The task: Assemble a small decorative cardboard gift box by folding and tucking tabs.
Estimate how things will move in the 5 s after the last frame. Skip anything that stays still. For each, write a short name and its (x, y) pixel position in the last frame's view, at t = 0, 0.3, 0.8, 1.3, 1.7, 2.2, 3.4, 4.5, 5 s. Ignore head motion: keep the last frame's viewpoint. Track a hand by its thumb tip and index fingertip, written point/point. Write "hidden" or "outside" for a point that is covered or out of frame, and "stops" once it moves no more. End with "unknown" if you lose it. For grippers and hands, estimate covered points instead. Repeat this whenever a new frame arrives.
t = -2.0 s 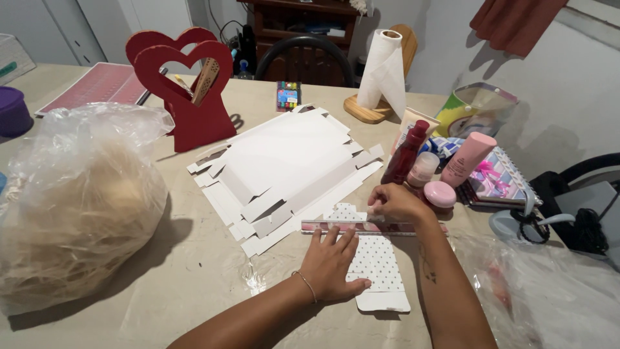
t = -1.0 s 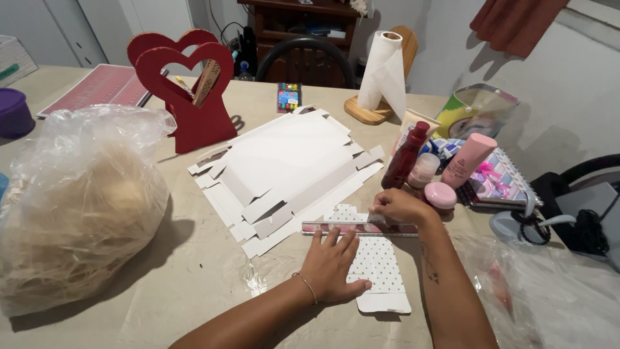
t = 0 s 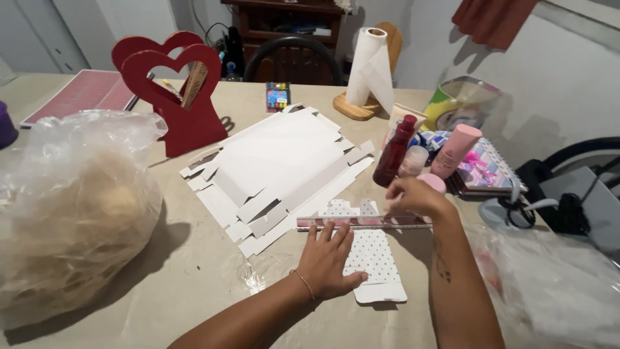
white polka-dot cardboard gift box: (364, 253) (357, 254) (359, 243) (351, 231) (344, 235) (341, 239) (348, 241) (342, 227) (341, 228)
pink patterned ruler: (365, 222) (357, 225) (381, 174) (387, 188) (383, 247) (376, 263) (372, 266) stops
left hand: (366, 276)/(351, 230) (332, 233)/(327, 219) (360, 288)/(354, 254) (330, 258)/(335, 222) (321, 266)/(320, 258) (318, 266)/(319, 267) (341, 239)/(329, 211) (355, 279)/(355, 237) (355, 277)/(355, 239)
right hand: (387, 211)/(386, 202) (381, 233)/(383, 221) (392, 188)/(390, 179) (395, 190)/(397, 168) (386, 237)/(382, 225) (383, 251)/(379, 228) (368, 254)/(376, 237) stops

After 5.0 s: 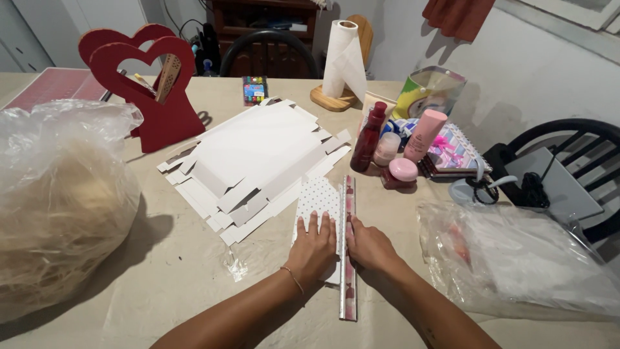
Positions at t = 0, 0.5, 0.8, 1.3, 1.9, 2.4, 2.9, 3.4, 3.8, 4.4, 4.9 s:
white polka-dot cardboard gift box: (320, 212) (318, 212) (319, 212) (319, 212) (321, 224) (325, 220) (288, 213) (315, 214) (311, 218) (318, 204) (317, 206)
pink patterned ruler: (348, 246) (348, 247) (349, 247) (349, 247) (350, 247) (369, 249) (372, 248) (378, 244) (389, 241) (357, 218) (349, 221)
left hand: (335, 259)/(333, 222) (334, 259)/(331, 221) (337, 255)/(332, 220) (337, 253)/(332, 220) (315, 216)/(293, 196) (313, 212)/(303, 201) (321, 209)/(322, 203) (307, 256)/(320, 235) (309, 260)/(313, 219) (343, 238)/(319, 209) (316, 265)/(323, 211)
right hand: (345, 234)/(353, 220) (344, 234)/(353, 218) (346, 232)/(353, 217) (346, 232)/(352, 215) (343, 237)/(348, 220) (363, 240)/(370, 206) (364, 241)/(364, 210) (369, 242)/(368, 207) (379, 238)/(381, 203) (357, 204)/(353, 189) (346, 204)/(349, 195)

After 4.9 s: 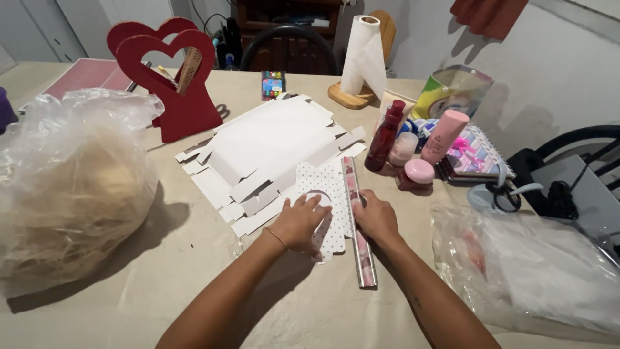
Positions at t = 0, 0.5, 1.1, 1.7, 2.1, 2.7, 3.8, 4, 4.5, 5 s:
pink patterned ruler: (357, 221) (357, 221) (357, 221) (360, 222) (361, 222) (361, 221) (357, 223) (374, 226) (398, 223) (399, 230)
left hand: (320, 262)/(331, 209) (324, 217)/(306, 194) (324, 221)/(307, 197) (329, 222)/(314, 193) (328, 219)/(313, 192) (329, 220)/(313, 193) (327, 229)/(298, 204) (326, 228)/(297, 205) (327, 227)/(297, 204) (315, 186)/(293, 184)
right hand: (356, 203)/(360, 194) (350, 204)/(356, 196) (350, 204)/(356, 196) (349, 204)/(357, 197) (350, 203)/(357, 196) (350, 204)/(356, 195) (350, 204)/(357, 196) (363, 212)/(361, 204) (393, 217)/(403, 211) (366, 207)/(374, 191)

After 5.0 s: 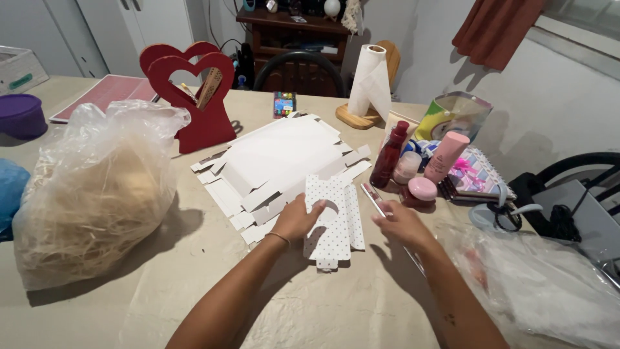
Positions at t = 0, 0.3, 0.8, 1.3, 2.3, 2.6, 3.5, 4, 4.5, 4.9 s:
white polka-dot cardboard gift box: (330, 219) (331, 220) (335, 213) (335, 212) (342, 198) (334, 205) (343, 191) (345, 190) (358, 191) (360, 197)
left hand: (324, 199)/(303, 197) (319, 201)/(305, 205) (329, 209)/(316, 190) (317, 269)/(312, 190) (338, 223)/(321, 174) (335, 221)/(313, 173) (327, 220)/(310, 184) (324, 215)/(320, 180) (336, 209)/(346, 193) (331, 203)/(336, 190)
right hand: (372, 222)/(380, 207) (348, 219)/(361, 207) (343, 234)/(361, 198) (349, 260)/(352, 197) (356, 224)/(359, 191) (360, 215)/(352, 198) (359, 219)/(367, 194) (353, 220)/(365, 193) (385, 196)/(399, 172) (424, 182)/(402, 184)

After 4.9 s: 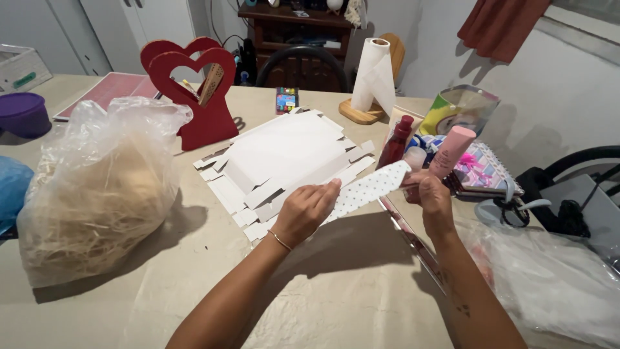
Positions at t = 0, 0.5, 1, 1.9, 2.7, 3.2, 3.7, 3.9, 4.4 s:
white polka-dot cardboard gift box: (363, 191) (357, 227) (352, 194) (313, 187) (332, 207) (337, 200) stops
left hand: (334, 198)/(339, 184) (338, 210)/(343, 197) (305, 171)/(307, 165) (294, 169)/(304, 161) (339, 224)/(347, 210) (345, 219)/(354, 201) (341, 222)/(349, 205) stops
right hand: (428, 175)/(406, 178) (449, 183)/(371, 193) (341, 240)/(355, 209) (341, 262)/(338, 213) (417, 199)/(424, 170) (446, 119)/(444, 113) (434, 128)/(430, 129) (415, 143)/(418, 142) (413, 146)/(422, 136)

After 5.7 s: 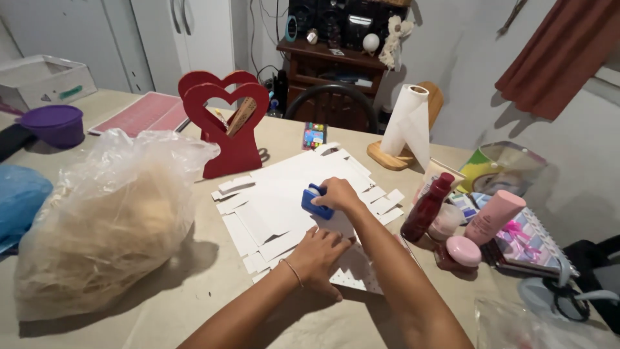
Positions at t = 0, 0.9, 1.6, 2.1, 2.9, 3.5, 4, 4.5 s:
white polka-dot cardboard gift box: (351, 264) (366, 267) (371, 227) (361, 217) (363, 224) (361, 254) (362, 258) (375, 262)
left hand: (341, 290)/(351, 245) (335, 292)/(369, 232) (343, 234)/(326, 188) (349, 232)/(330, 198) (346, 238)/(345, 200) (342, 226)/(335, 195) (351, 240)/(347, 214) (356, 248)/(335, 197)
right hand: (313, 200)/(319, 187) (371, 278)/(380, 228) (383, 230)/(390, 212) (382, 223)/(381, 205) (398, 219)/(381, 221) (396, 223)/(395, 221) (392, 227)/(391, 223) (392, 225)/(400, 219)

